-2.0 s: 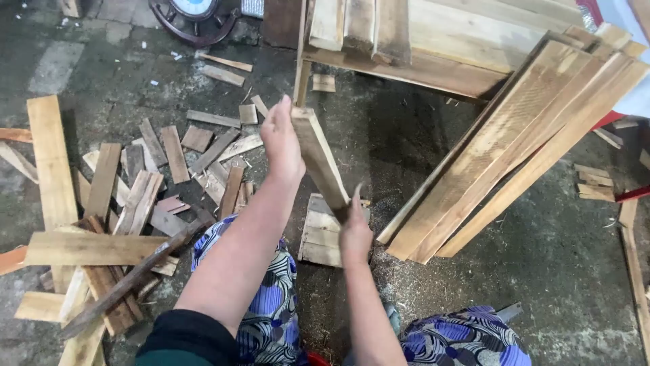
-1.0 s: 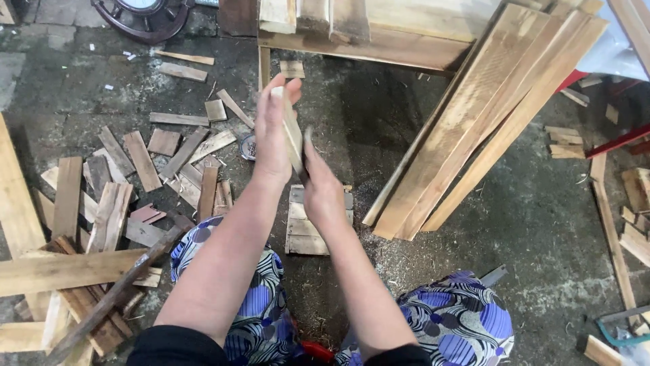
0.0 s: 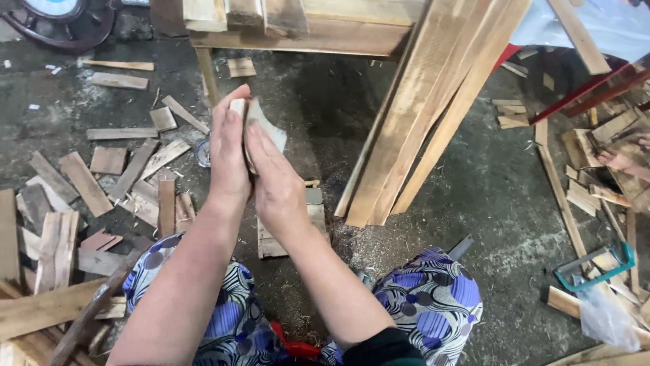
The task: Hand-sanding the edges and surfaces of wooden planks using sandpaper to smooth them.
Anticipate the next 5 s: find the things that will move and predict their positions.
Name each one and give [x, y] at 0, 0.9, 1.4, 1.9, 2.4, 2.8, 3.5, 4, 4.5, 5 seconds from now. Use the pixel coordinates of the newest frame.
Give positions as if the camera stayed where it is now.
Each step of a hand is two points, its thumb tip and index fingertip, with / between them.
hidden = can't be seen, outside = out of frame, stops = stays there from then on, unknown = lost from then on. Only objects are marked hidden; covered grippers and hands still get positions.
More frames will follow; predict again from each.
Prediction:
light wooden plank: [242, 127] [255, 169] [269, 176] [248, 170] [229, 127] [244, 165] [233, 142] [244, 154] [260, 172] [256, 172]
piece of sandpaper: [264, 127] [273, 153] [285, 131] [299, 222] [257, 123] [303, 225] [246, 151] [264, 157] [296, 189] [310, 198]
left hand: [234, 112]/[247, 88] [228, 108]/[233, 119] [252, 115]/[253, 122] [205, 95]/[216, 75] [215, 98]/[229, 70] [194, 93]/[208, 72] [215, 100]/[241, 94] [219, 101]/[246, 97] [225, 95]/[228, 100] [229, 99]/[210, 118]
right hand: [265, 159]/[244, 133] [288, 176]/[268, 148] [295, 158]/[278, 121] [305, 229]/[300, 220] [258, 151]/[237, 117] [302, 235]/[300, 216] [235, 188]/[240, 150] [258, 181]/[254, 155] [301, 199]/[288, 186] [314, 207]/[301, 197]

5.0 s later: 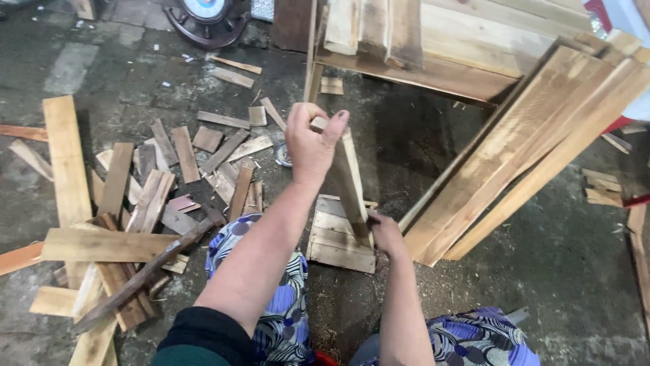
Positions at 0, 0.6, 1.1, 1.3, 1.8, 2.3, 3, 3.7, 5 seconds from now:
light wooden plank: [348, 178] [348, 169] [354, 145] [349, 142] [352, 154] [336, 176] [339, 185] [354, 183] [340, 177]
piece of sandpaper: [372, 217] [366, 181] [368, 134] [362, 152] [364, 165] [356, 204] [366, 218] [369, 226] [353, 189]
left hand: [346, 112]/[323, 124] [358, 116]/[335, 122] [361, 125]/[365, 101] [334, 118]/[357, 96] [345, 116]/[359, 103] [324, 105]/[320, 99] [352, 119]/[335, 120] [370, 135]/[357, 128] [357, 134]/[353, 103]
right hand: [373, 226]/[363, 214] [364, 199]/[360, 169] [363, 169]/[364, 137] [357, 187]/[352, 155] [361, 200]/[356, 164] [355, 228]/[352, 202] [362, 241]/[364, 216] [368, 237]/[364, 222] [351, 193]/[351, 164]

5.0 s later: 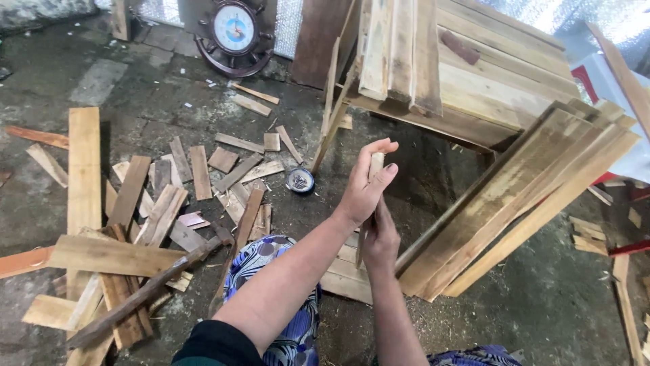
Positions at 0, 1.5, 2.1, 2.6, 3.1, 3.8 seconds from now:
light wooden plank: [373, 203] [374, 204] [371, 209] [384, 220] [383, 210] [388, 215]
piece of sandpaper: [377, 216] [372, 241] [375, 217] [418, 193] [389, 234] [411, 214]
left hand: [393, 166]/[388, 138] [386, 155]/[394, 147] [378, 154]/[384, 152] [417, 183]/[412, 151] [408, 169]/[392, 156] [404, 169]/[402, 156]
right hand: [374, 219]/[376, 192] [366, 252]/[366, 235] [374, 228]/[369, 205] [406, 212]/[413, 191] [382, 243]/[374, 229] [405, 225]/[402, 203]

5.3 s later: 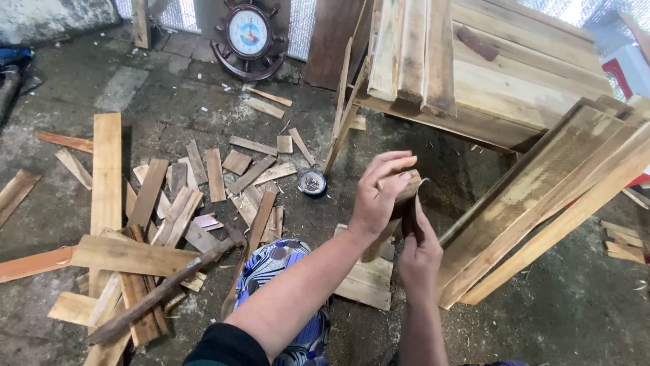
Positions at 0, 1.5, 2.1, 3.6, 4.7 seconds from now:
light wooden plank: [391, 222] [424, 197] [466, 187] [477, 184] [481, 185]
dark-streaked wooden plank: [440, 47] [440, 47] [440, 47] [440, 47] [458, 66]
piece of sandpaper: [413, 208] [403, 258] [408, 308] [414, 314] [399, 318]
left hand: [407, 174]/[413, 162] [439, 221]/[417, 190] [456, 216]/[439, 195] [461, 206]/[444, 187] [446, 159]/[442, 153]
right hand: [413, 239]/[413, 200] [425, 285]/[410, 258] [445, 339]/[410, 312] [448, 339]/[412, 307] [441, 343]/[399, 319]

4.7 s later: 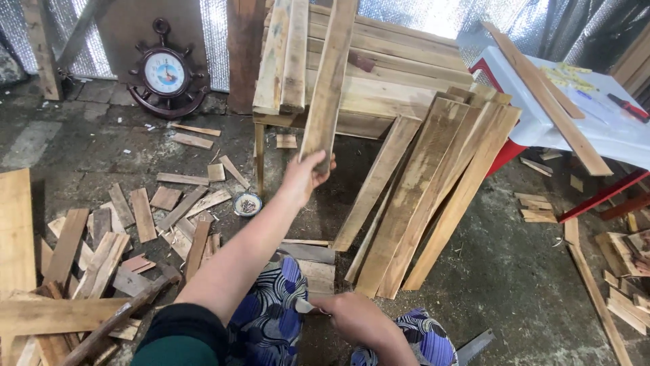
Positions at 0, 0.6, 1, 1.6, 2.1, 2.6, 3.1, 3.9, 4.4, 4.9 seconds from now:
dark-streaked wooden plank: [330, 76] [294, 164] [170, 235] [252, 220] [263, 186] [248, 186] [252, 198] [265, 200] [273, 210] [260, 210]
piece of sandpaper: [305, 305] [315, 308] [353, 271] [326, 259] [281, 209] [259, 204] [294, 239] [286, 198] [310, 261] [302, 247]
left hand: [324, 154]/[324, 150] [206, 220]/[213, 213] [41, 261]/[38, 244] [231, 186]/[235, 174] [265, 164]/[239, 138] [238, 149]/[234, 143] [227, 146]/[228, 143] [252, 154]/[255, 146] [258, 154]/[253, 154] [226, 142]/[219, 143]
right hand: [343, 318]/[307, 306] [345, 303]/[318, 297] [375, 289]/[351, 269] [341, 279]/[324, 260] [282, 237]/[275, 205] [265, 236]/[252, 208] [295, 264]/[290, 239] [285, 224]/[283, 199] [313, 272]/[306, 261] [305, 270]/[301, 246]

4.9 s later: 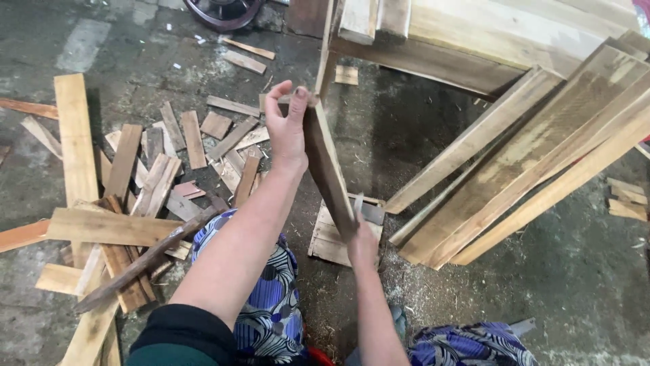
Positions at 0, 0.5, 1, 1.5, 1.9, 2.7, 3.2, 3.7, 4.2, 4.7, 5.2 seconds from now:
dark-streaked wooden plank: [325, 168] [325, 164] [342, 170] [351, 171] [354, 169] [322, 142] [336, 162] [341, 174] [357, 170] [374, 177] [376, 162]
piece of sandpaper: [359, 209] [338, 167] [363, 200] [375, 221] [372, 156] [338, 150] [351, 163] [361, 217] [372, 196] [390, 149] [389, 203]
left hand: [308, 85]/[294, 83] [336, 110]/[316, 89] [347, 122]/[336, 96] [352, 126]/[347, 96] [360, 127]/[347, 99] [334, 110]/[320, 96] [352, 131]/[336, 101] [360, 137]/[342, 105] [361, 131]/[369, 101] [378, 136]/[398, 123] [397, 174]/[362, 136]
right hand: [358, 234]/[358, 208] [341, 203]/[337, 173] [358, 221]/[360, 199] [365, 244]/[368, 232] [375, 191]/[369, 162] [342, 191]/[330, 161] [353, 197]/[345, 167] [357, 227]/[357, 218] [361, 215]/[369, 192] [391, 192]/[389, 158] [383, 219]/[380, 192]

